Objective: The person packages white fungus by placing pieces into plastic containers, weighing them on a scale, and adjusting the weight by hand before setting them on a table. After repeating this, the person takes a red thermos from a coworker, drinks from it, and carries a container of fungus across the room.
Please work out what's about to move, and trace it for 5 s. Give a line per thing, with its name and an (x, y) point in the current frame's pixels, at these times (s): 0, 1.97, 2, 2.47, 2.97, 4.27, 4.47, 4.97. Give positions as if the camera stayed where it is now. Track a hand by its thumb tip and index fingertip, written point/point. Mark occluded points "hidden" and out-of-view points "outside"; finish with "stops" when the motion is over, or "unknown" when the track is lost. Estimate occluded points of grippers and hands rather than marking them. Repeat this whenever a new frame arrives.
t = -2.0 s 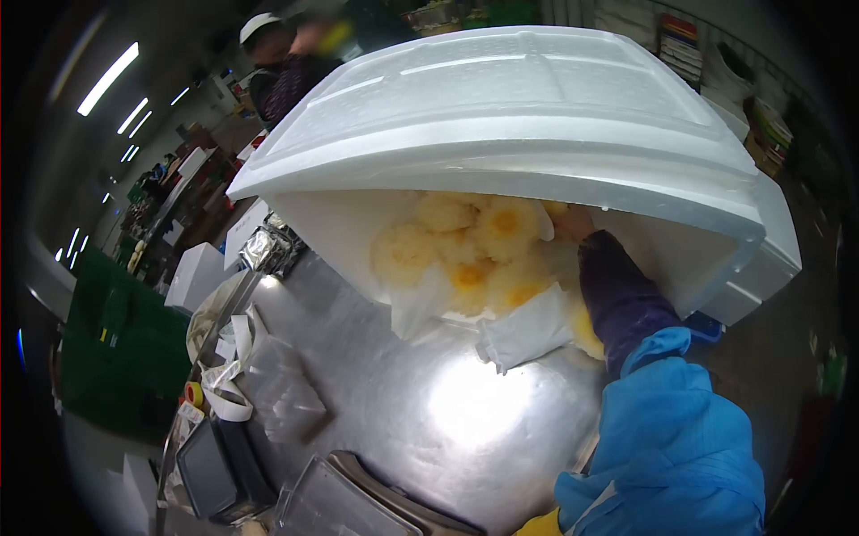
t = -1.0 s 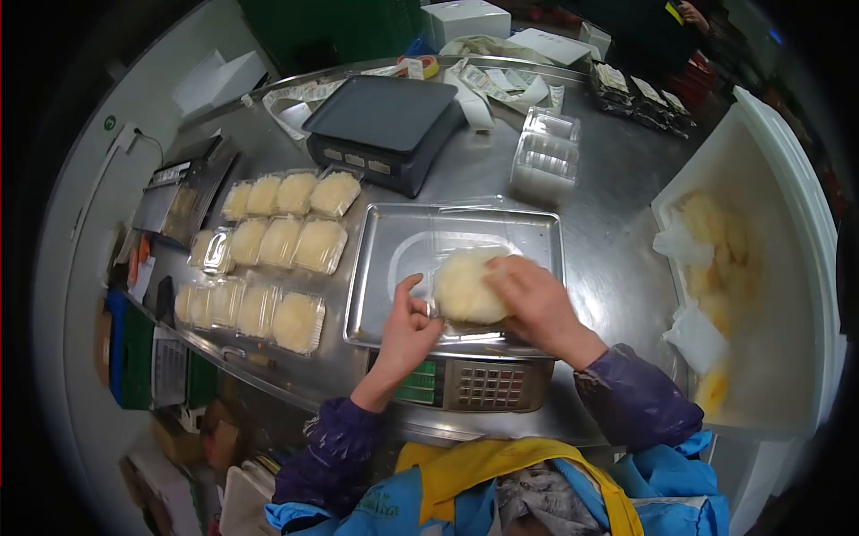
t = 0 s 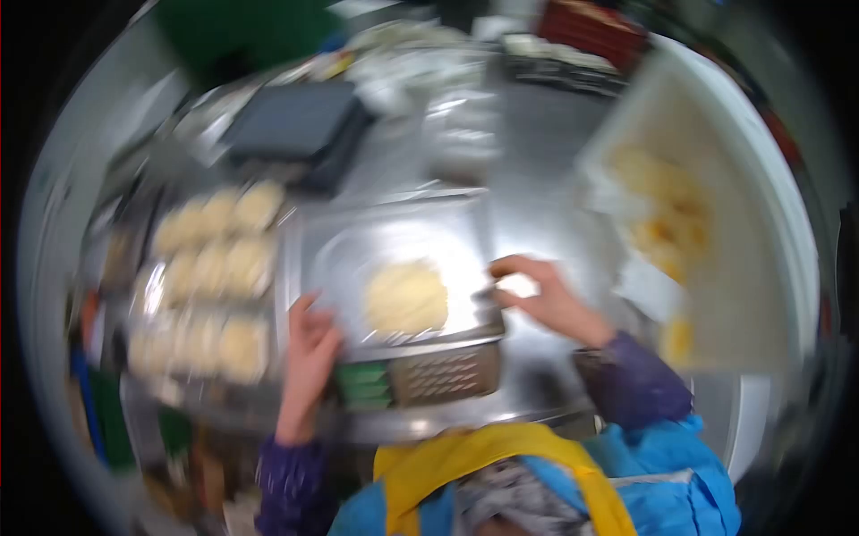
white fungus piece: (676, 338) (676, 338) (676, 338) (676, 338) hidden (523, 270) (524, 258) (477, 260)
clear plastic clamshell container: (405, 300) (405, 300) (405, 300) (405, 300) (405, 300) (405, 300) (407, 295) (389, 308)

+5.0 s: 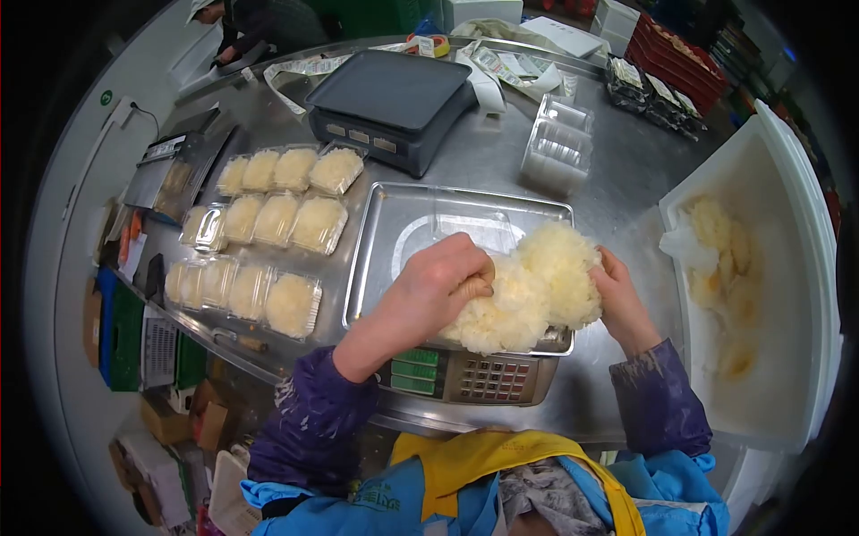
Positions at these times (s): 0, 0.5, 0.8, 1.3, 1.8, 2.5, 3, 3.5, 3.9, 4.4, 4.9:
white fungus piece: (499, 308) (303, 234) (269, 280) (291, 313) (433, 316) (746, 333) (732, 366) (732, 366) hidden hidden hidden
white fungus piece: (558, 273) (504, 269) (451, 294) (451, 294) (451, 294) (451, 294) (490, 295) (489, 288) (488, 290) (497, 282) (506, 279)
clear plastic clamshell container: (470, 301) (451, 311) (442, 307) (442, 314) (448, 307) (454, 301) (489, 300) (489, 291) (488, 290) (497, 282) (505, 279)
left hand: (484, 288)/(481, 276) (280, 238)/(288, 216) (250, 276)/(258, 251) (278, 288)/(292, 259) (419, 293)/(425, 281) (398, 289)/(383, 256) (460, 321)/(448, 281) (427, 211)/(435, 206) (459, 330)/(467, 295) (377, 284)/(348, 249) (235, 276)/(210, 273)
right hand: (584, 264)/(572, 249) (544, 244)/(531, 231) (497, 253)/(494, 236) (530, 281)/(524, 269) (487, 364)/(501, 258) (761, 334)/(772, 324) (505, 324)/(508, 310) (569, 270)/(563, 264) (544, 310)/(543, 303) (545, 305)/(548, 300) (553, 301)/(554, 295)

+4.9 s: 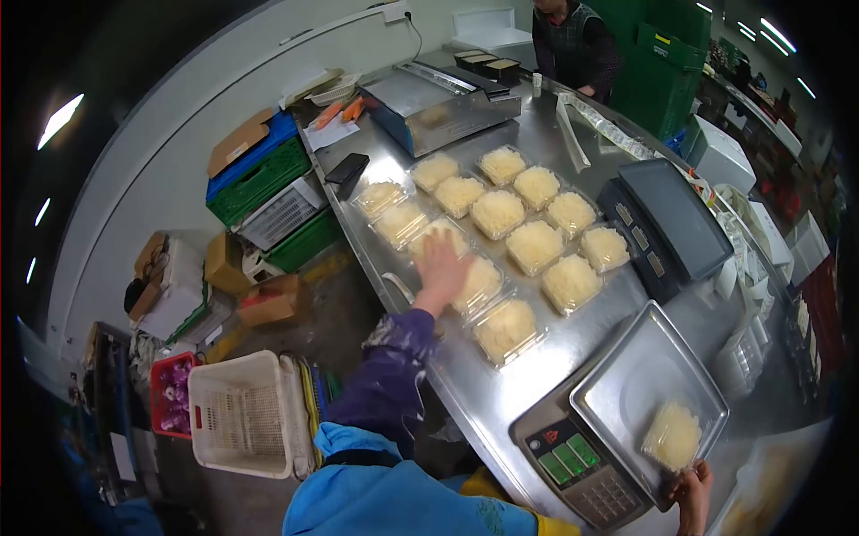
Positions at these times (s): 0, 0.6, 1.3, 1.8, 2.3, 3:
left hand: (471, 258)/(444, 232) (425, 197)/(412, 183) (544, 249)/(533, 213) (597, 249)/(587, 217) (533, 191)/(519, 173) (539, 345)/(557, 311)
right hand: (687, 470)/(689, 466) (688, 473)/(689, 464) (686, 473)/(691, 465) (689, 471)/(686, 469) (687, 472)/(684, 473) (698, 457)/(699, 453)

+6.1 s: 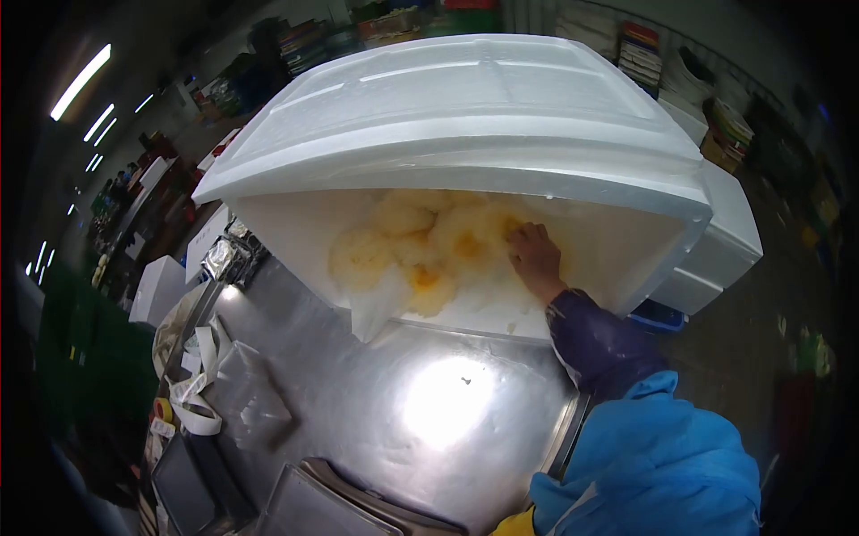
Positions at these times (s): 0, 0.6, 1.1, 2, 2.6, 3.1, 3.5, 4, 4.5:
round white fungus piece: hidden (403, 393) outside outside outside outside outside outside outside
large white fungus piece: hidden hidden hidden hidden (472, 234) (460, 227) (464, 234) (469, 251) (337, 515)

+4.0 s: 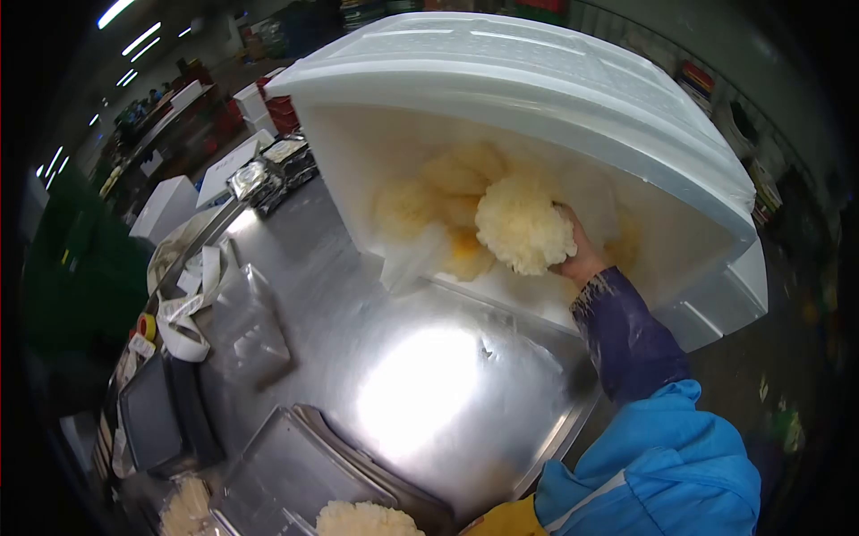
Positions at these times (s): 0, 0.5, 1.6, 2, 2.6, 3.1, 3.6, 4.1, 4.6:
round white fungus piece: (368, 521) outside outside outside outside outside outside outside outside
large white fungus piece: (523, 224) (325, 475) (289, 520) (289, 520) (289, 520) (287, 521) (282, 518) (246, 461) (226, 535)
clear plastic clamshell container: (289, 523) (289, 523) (289, 523) (289, 523) (288, 528) (287, 525) (283, 522) (243, 468) outside
left hand: (350, 533)/(337, 512) outside outside outside outside outside outside outside outside
right hand: (547, 208)/(525, 201) (302, 501)/(284, 477) (306, 485)/(303, 475) (287, 489)/(287, 476) outside (308, 531)/(319, 530) (306, 529)/(316, 530) (284, 492)/(293, 493) outside

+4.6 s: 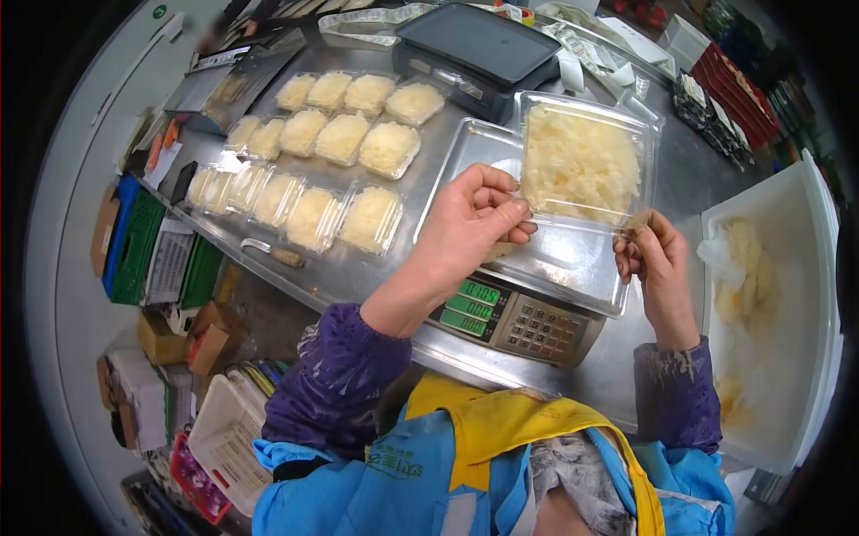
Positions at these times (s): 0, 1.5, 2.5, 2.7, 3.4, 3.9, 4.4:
round white fungus piece: (498, 249) (498, 249) (488, 208) (474, 175) (591, 240) (591, 240) (613, 239)
large white fungus piece: (581, 162) (355, 276) stops
clear plastic clamshell container: (584, 163) (355, 276) stops
clear plastic clamshell container: hidden (628, 132) (592, 240) (592, 240) (592, 240) (592, 240) (629, 249)
left hand: (525, 200)/(520, 193) (310, 299)/(303, 292) (480, 235)/(490, 187) (497, 200)/(484, 164) (466, 202)/(463, 174) (472, 209)/(469, 183) (589, 246)/(590, 234)
right hand: (637, 223)/(626, 236) (635, 159)/(639, 155) (611, 286)/(624, 256) (652, 295)/(663, 278) (665, 317)/(667, 311) (654, 285)/(657, 271) (617, 246)/(632, 234)

